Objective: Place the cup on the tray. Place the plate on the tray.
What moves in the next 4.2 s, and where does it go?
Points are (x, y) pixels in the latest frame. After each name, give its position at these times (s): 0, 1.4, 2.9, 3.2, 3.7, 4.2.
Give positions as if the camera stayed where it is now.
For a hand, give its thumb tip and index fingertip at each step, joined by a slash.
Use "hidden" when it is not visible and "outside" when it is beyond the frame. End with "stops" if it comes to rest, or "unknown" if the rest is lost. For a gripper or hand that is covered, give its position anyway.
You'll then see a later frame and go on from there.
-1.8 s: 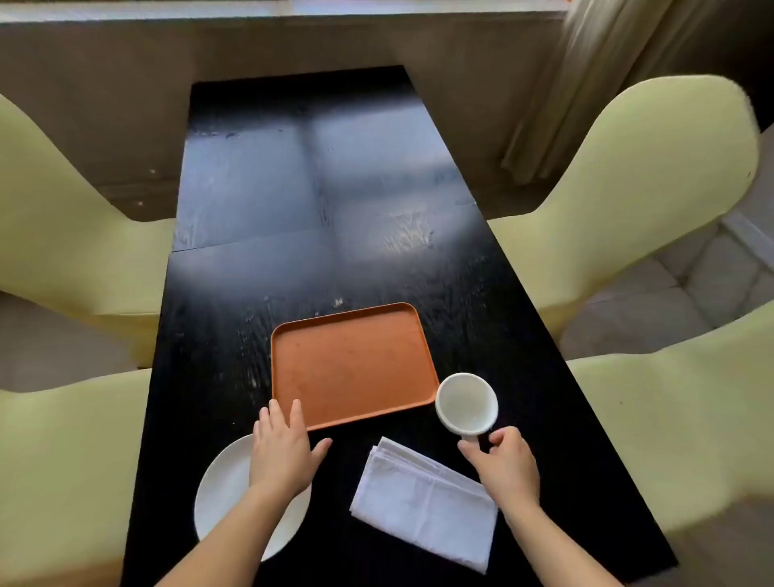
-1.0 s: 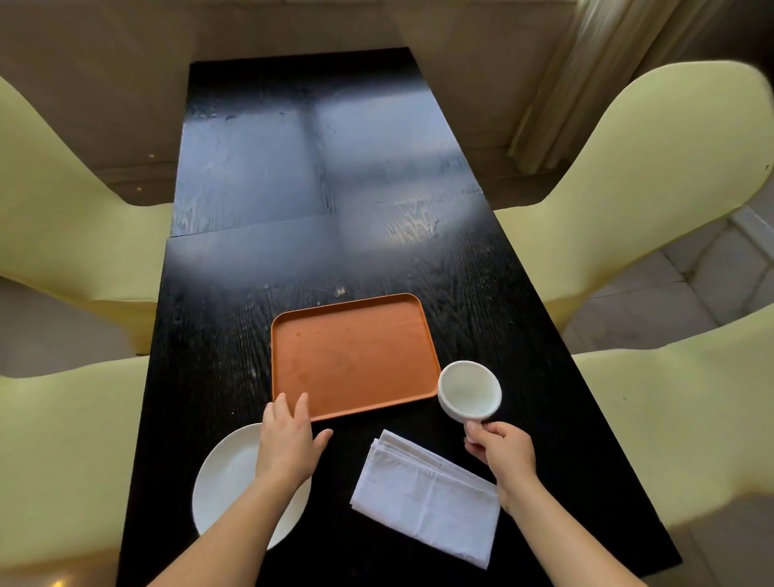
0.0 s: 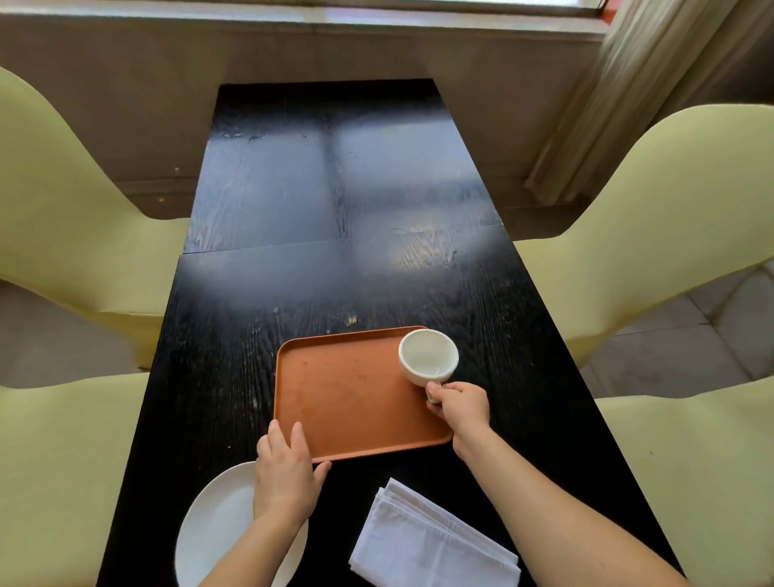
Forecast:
round white plate: (241, 533) (241, 533) (322, 383) stops
left hand: (328, 454)/(291, 419) (207, 528)/(176, 499) (222, 505)/(188, 486) (223, 507)/(189, 487) (224, 503)/(186, 482) (347, 528)/(320, 501)
right hand: (428, 387)/(428, 394) (336, 480)/(341, 475) (366, 404)/(362, 403) (367, 406)/(365, 406) (368, 403)/(373, 401) (507, 530)/(509, 519)

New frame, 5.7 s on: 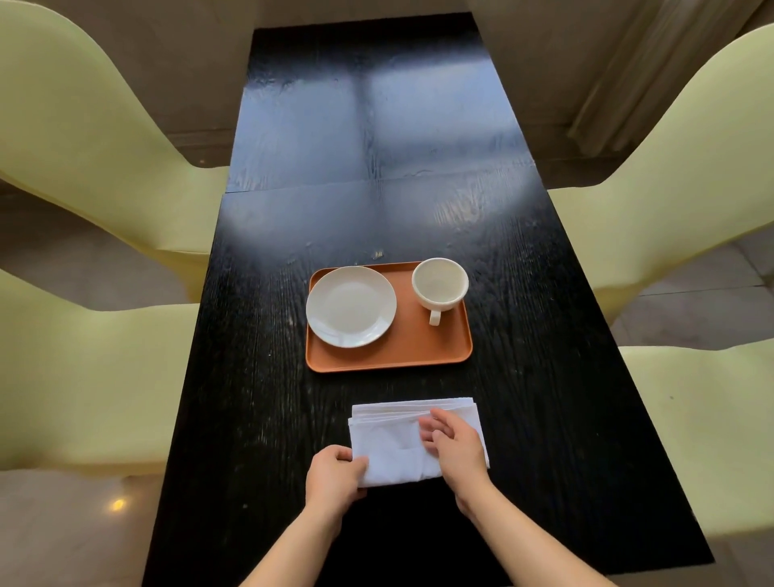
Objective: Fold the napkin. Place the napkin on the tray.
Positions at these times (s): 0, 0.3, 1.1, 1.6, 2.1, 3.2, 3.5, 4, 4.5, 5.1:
white cloth napkin: (417, 441) (418, 440) (445, 433) (448, 432) (446, 434) (455, 446) (450, 431) (439, 399) (430, 351) (427, 352)
left hand: (362, 464)/(363, 463) (370, 459)/(372, 446) (458, 469)/(458, 443) (458, 474)/(449, 443) (470, 513)/(459, 460) (441, 461)/(422, 423) (436, 434)/(392, 408) (418, 409)/(423, 401) (399, 351)/(392, 340) (341, 357)/(320, 339)
right hand: (439, 439)/(433, 416) (418, 453)/(417, 421) (476, 428)/(473, 414) (479, 430)/(490, 406) (475, 429)/(463, 397) (476, 438)/(475, 432) (471, 432)/(468, 422) (458, 403)/(459, 399) (442, 357)/(451, 354) (452, 326)/(454, 320)

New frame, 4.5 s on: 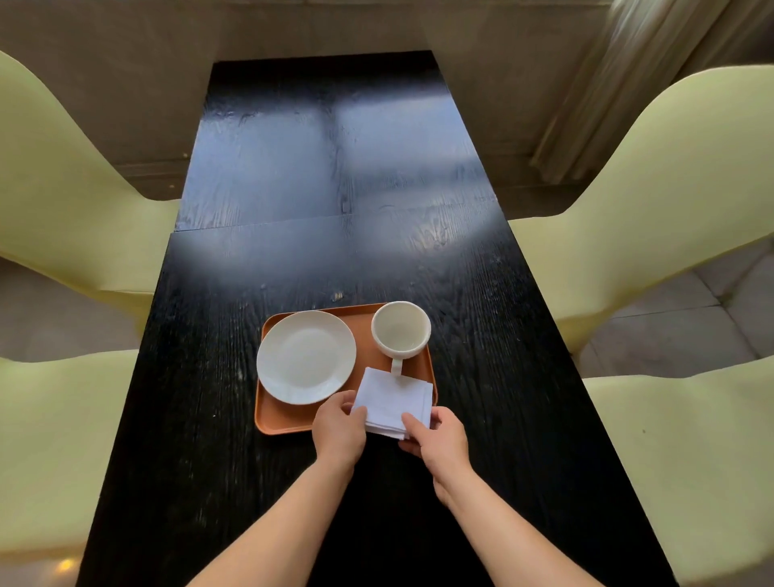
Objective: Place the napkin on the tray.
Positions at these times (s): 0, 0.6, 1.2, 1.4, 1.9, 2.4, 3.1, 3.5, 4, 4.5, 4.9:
white cup with handle: (400, 330) (400, 330) (401, 328) (402, 324) (402, 311) stops
left hand: (358, 407)/(351, 393) (294, 418)/(270, 397) (304, 408)/(256, 382) (309, 409)/(257, 382) (319, 415)/(256, 384) (319, 416)/(256, 385) (319, 418)/(257, 384) (318, 419)/(256, 384) (318, 420)/(254, 383) (299, 402)/(254, 377) (296, 402)/(254, 376)
right hand: (405, 412)/(415, 408) (414, 378)/(416, 370) (395, 356)/(396, 368) (400, 350)/(399, 363) (405, 334)/(405, 345) (407, 332)/(406, 344) (412, 344)/(419, 341) (354, 355)/(359, 359) (360, 349)/(359, 354) (362, 350)/(357, 357) (357, 349)/(354, 347)

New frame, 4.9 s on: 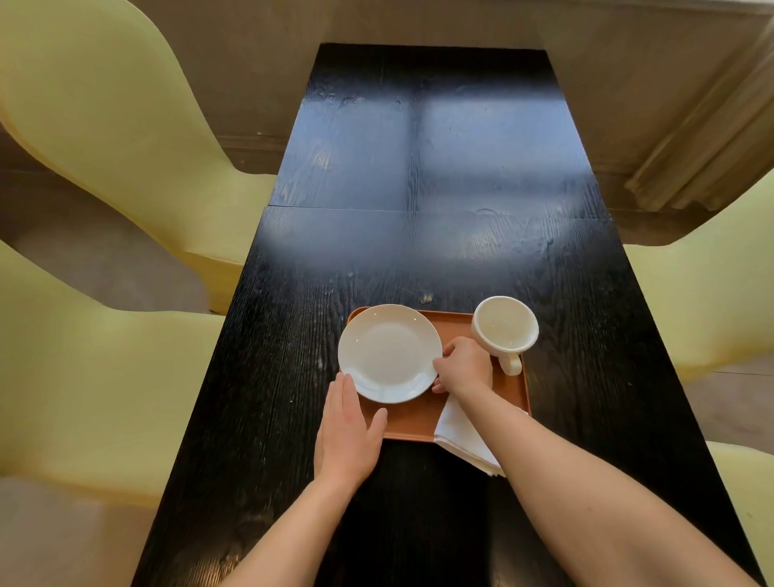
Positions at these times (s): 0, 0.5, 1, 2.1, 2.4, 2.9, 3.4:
white cloth napkin: (474, 434) (474, 434) (479, 425) (476, 402) stops
left hand: (380, 405)/(339, 368) (377, 421)/(356, 382) (445, 425)/(448, 432) (457, 427)/(449, 398) (470, 437)/(467, 435) (456, 438)/(464, 434) (467, 456)/(466, 409)
right hand: (444, 359)/(444, 357) (476, 369)/(477, 360) (505, 441)/(522, 443) (511, 413)/(519, 405) (504, 429)/(520, 413) (512, 428)/(516, 429) (506, 444)/(509, 415)

